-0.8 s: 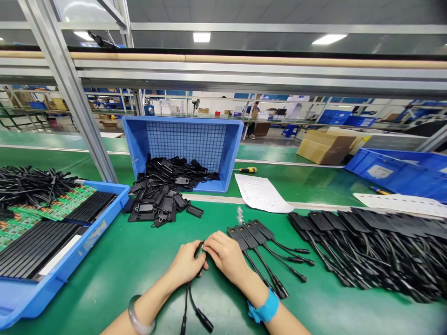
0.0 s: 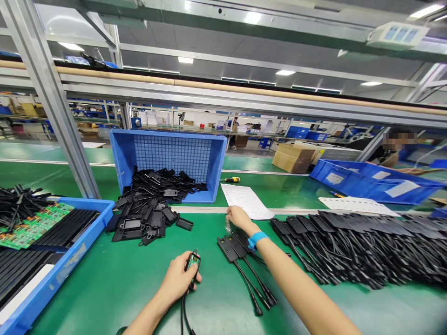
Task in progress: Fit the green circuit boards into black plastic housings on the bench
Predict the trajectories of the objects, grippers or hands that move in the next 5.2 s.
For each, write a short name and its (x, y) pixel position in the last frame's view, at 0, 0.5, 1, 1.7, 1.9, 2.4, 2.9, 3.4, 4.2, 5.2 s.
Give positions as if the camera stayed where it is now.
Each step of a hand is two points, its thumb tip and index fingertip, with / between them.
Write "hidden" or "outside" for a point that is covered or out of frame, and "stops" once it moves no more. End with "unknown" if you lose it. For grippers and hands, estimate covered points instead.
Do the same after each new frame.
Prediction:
green circuit board in black housing with cables: (192, 267) (192, 267) (191, 266) (192, 267) (192, 266) (192, 265) (193, 266) (193, 266) (194, 265) (191, 254)
small clear plastic scrap: (228, 224) (227, 221) (231, 212) (222, 216) stops
right hand: (225, 215)/(227, 215) (228, 208)/(228, 209) (230, 213)/(229, 210) (224, 219)/(228, 223) (225, 220)/(227, 223) (224, 220)/(226, 223) (228, 226)/(226, 228) (223, 215)/(225, 218) (175, 196)/(174, 196) (171, 188)/(171, 189)

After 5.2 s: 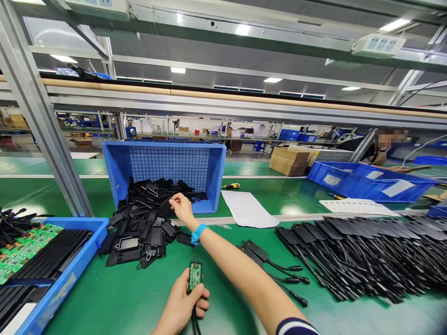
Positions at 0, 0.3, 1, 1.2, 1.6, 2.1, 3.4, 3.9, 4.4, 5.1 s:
green circuit board in black housing with cables: (196, 277) (198, 284) (207, 289) (206, 288) (208, 288) (222, 270) (220, 307) (218, 322) (223, 312) (241, 275)
black plastic housing cover: (172, 203) (203, 256) (207, 286) (206, 286) (208, 287) (222, 268) (220, 307) (219, 320) (223, 311) (241, 274)
closed black housing with cables: (241, 279) (241, 279) (241, 279) (241, 279) (241, 279) (241, 279) (231, 296) (228, 302) (225, 292) (247, 268)
closed black housing with cables: (251, 268) (251, 268) (251, 268) (251, 268) (251, 268) (251, 268) (237, 275) (235, 279) (233, 283) (259, 265)
left hand: (207, 283)/(201, 275) (216, 301)/(206, 277) (223, 312)/(213, 280) (222, 303)/(213, 280) (218, 300)/(209, 269) (207, 297)/(194, 254) (193, 291)/(201, 264) (213, 330)/(219, 306) (207, 320)/(226, 327) (203, 289)/(202, 270)
right hand: (171, 201)/(171, 201) (204, 238)/(205, 238) (210, 266)/(213, 270) (209, 267)/(211, 266) (209, 268)/(207, 281) (225, 281)/(222, 254) (223, 279)/(221, 259) (236, 275)/(223, 262) (232, 305)/(221, 271) (239, 289)/(239, 254)

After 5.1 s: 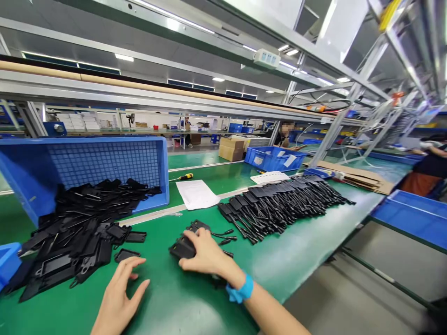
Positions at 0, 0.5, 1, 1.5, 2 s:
green circuit board in black housing with cables: (180, 252) (228, 214) (225, 212) hidden hidden
black plastic housing cover: (180, 251) (228, 213) (225, 211) hidden hidden
closed black housing with cables: (185, 245) (231, 207) (229, 207) hidden hidden
closed black housing with cables: (190, 238) (235, 202) (235, 203) hidden hidden
closed black housing with cables: (193, 230) (193, 230) (195, 233) (226, 209) (226, 209)
closed black housing with cables: (201, 226) (201, 226) (202, 227) (232, 201) (231, 202)
left hand: (146, 277)/(146, 261) (150, 281)/(154, 266) stops
right hand: (181, 264)/(183, 235) (227, 206)/(239, 193) (197, 237)/(197, 220) (229, 203)/(236, 193) (224, 207)/(232, 195)

